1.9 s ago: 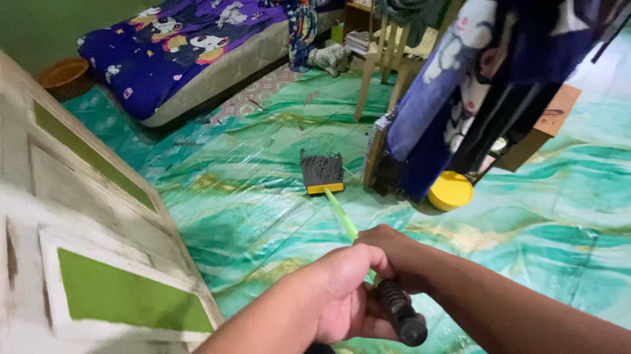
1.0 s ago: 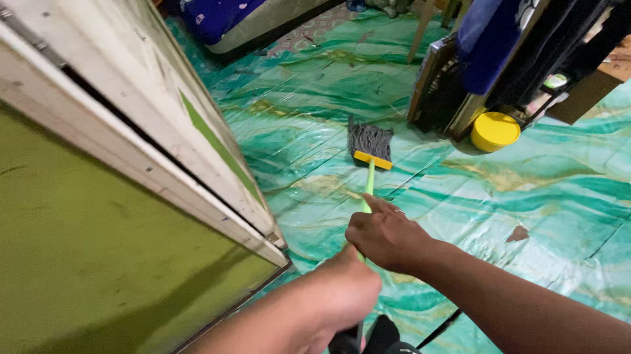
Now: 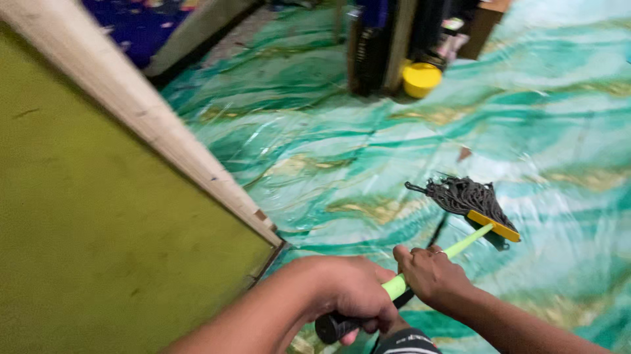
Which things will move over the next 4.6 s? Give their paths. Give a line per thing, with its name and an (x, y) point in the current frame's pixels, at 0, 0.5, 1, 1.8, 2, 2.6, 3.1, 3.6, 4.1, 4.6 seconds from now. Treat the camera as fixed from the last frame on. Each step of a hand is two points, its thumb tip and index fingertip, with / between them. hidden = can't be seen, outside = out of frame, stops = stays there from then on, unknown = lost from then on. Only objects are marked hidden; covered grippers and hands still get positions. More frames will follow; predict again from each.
string mop with green handle: (459, 247) (585, 277) (541, 193) (517, 99) (504, 81) (474, 44) (547, 27) (590, 49) (580, 23) outside
left hand: (390, 328)/(394, 312) (491, 322)/(491, 311) (432, 185)/(434, 181) (434, 83)/(436, 80) (431, 71)/(439, 65) (407, 15)/(416, 13) outside (520, 6)/(530, 6) outside/(536, 2) outside
right hand: (403, 273)/(407, 265) (515, 300)/(502, 279) (462, 206)/(456, 195) (458, 109)/(465, 110) (455, 97)/(466, 99) (436, 53)/(443, 49) (509, 35)/(509, 34) (540, 59)/(553, 50) (530, 37)/(548, 39) outside

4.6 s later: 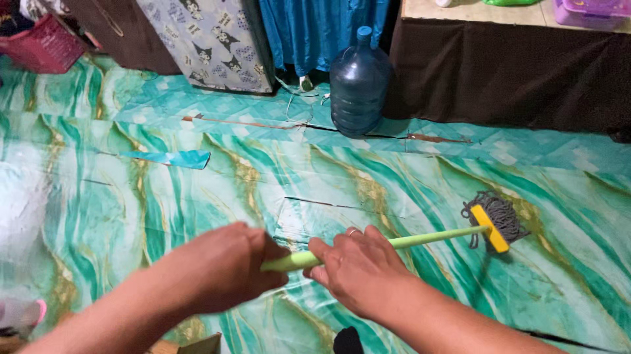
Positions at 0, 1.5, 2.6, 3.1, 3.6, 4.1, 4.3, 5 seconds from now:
string mop with green handle: (419, 239) outside (591, 224) outside outside outside outside outside
left hand: (282, 280)/(281, 268) (580, 197)/(563, 192) (516, 257)/(511, 243) outside/(627, 263) outside (572, 273)/(553, 259) (535, 274)/(550, 267) outside
right hand: (313, 278)/(318, 254) (606, 315)/(591, 300) (531, 255)/(543, 225) outside outside (548, 260)/(561, 258) (524, 278)/(538, 270) outside

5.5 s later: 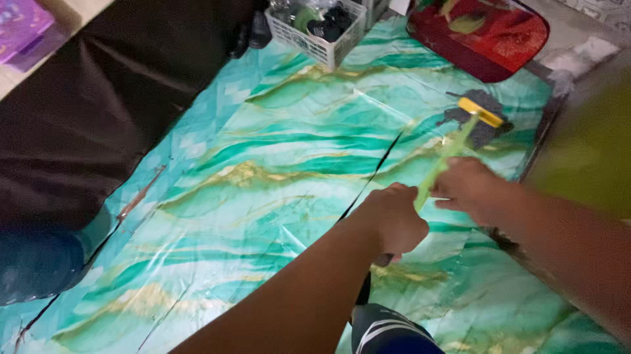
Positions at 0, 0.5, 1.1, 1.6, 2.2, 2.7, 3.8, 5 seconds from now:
string mop with green handle: (455, 148) (424, 144) (402, 116) (479, 136) (417, 139) (368, 103) (282, 287) (298, 242)
left hand: (409, 238)/(413, 195) (428, 218)/(411, 196) (426, 179)/(425, 187) (470, 198)/(463, 200) (440, 193)/(429, 215) (411, 160)/(402, 174) outside (152, 223)/(158, 246)
right hand: (444, 176)/(438, 168) (414, 169)/(412, 174) (392, 140)/(390, 149) (450, 163)/(442, 173) (404, 163)/(395, 180) (366, 132)/(367, 137) (278, 274)/(279, 261) (273, 242)/(285, 226)

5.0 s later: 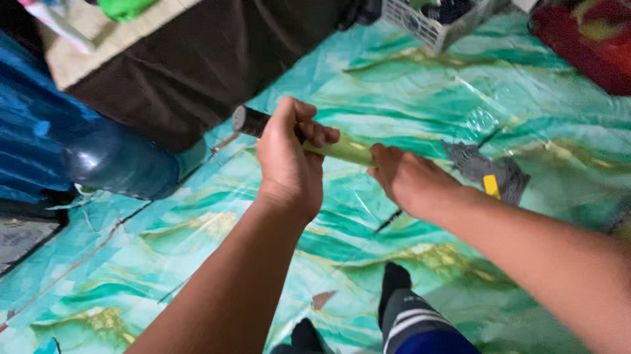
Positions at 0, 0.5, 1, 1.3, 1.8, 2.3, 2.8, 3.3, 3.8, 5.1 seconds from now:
string mop with green handle: (404, 165) (512, 165) (374, 165) (201, 229) (201, 232) (388, 229) (458, 225) (280, 247) (70, 336) (357, 242)
left hand: (305, 106)/(304, 126) (486, 135)/(484, 143) (290, 97)/(297, 124) (2, 149)/outside (22, 168)/(27, 199) (291, 202)/(301, 211) (428, 203)/(433, 214) (172, 200)/(191, 223) outside (272, 240)/(286, 244)
right hand: (369, 170)/(381, 161) (490, 179)/(496, 160) (359, 176)/(376, 160) (201, 232)/(233, 219) (217, 237)/(233, 222) (393, 236)/(387, 224) (460, 233)/(470, 223) (307, 247)/(322, 234) (134, 319)/(146, 280) (369, 226)/(381, 213)

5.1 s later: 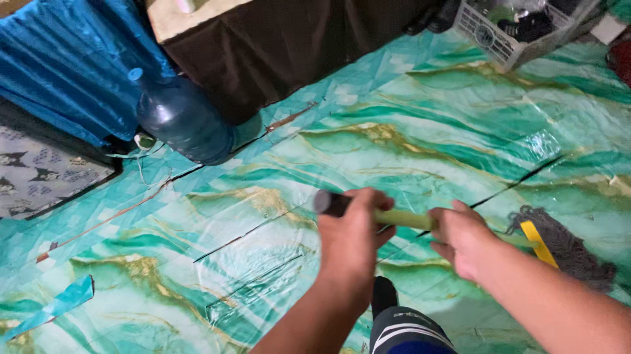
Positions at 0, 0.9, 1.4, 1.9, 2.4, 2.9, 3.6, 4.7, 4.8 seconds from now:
string mop with green handle: (430, 222) (309, 230) (424, 152) (382, 155) (262, 243) (306, 225) (368, 73) (345, 190) (345, 189)
left hand: (378, 195)/(385, 203) (187, 269)/(207, 272) (375, 171)/(383, 172) (326, 169)/(335, 171) (167, 306)/(199, 291) (245, 286)/(256, 266) (357, 77)/(352, 79) (335, 259)/(325, 246) (344, 259)/(334, 246)
right hand: (431, 215)/(442, 207) (287, 227)/(295, 229) (414, 179)/(411, 160) (358, 163)/(360, 166) (238, 252)/(251, 248) (286, 232)/(304, 236) (363, 75)/(362, 85) (331, 204)/(351, 207) (331, 204)/(347, 204)

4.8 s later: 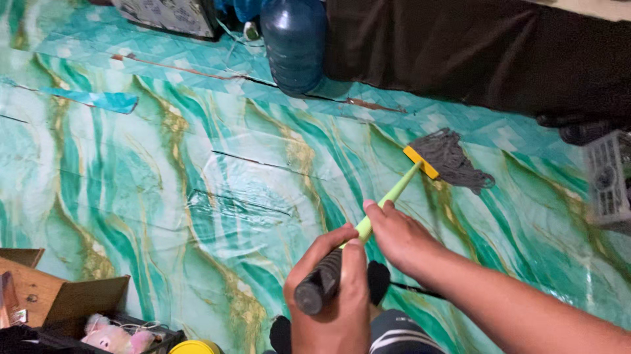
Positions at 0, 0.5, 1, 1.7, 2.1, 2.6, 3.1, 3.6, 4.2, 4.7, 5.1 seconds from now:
string mop with green handle: (393, 194) (419, 145) (512, 123) (430, 146) (353, 190) (379, 161) (464, 100) (360, 118) (334, 130) (352, 204) (352, 250)
left hand: (353, 241)/(350, 226) (380, 160)/(383, 162) (488, 114)/(476, 123) (394, 155)/(398, 158) (271, 230)/(273, 228) (339, 201)/(339, 195) (462, 109)/(452, 110) (331, 132)/(336, 137) (300, 127)/(303, 130) (295, 194)/(303, 204) (296, 212)/(297, 222)
right hand: (368, 197)/(377, 210) (402, 194)/(404, 157) (497, 207)/(508, 168) (393, 147)/(392, 163) (284, 208)/(309, 231) (337, 185)/(349, 206) (442, 110)/(432, 119) (335, 131)/(341, 140) (319, 122)/(323, 134) (337, 179)/(346, 209) (349, 216)/(347, 244)

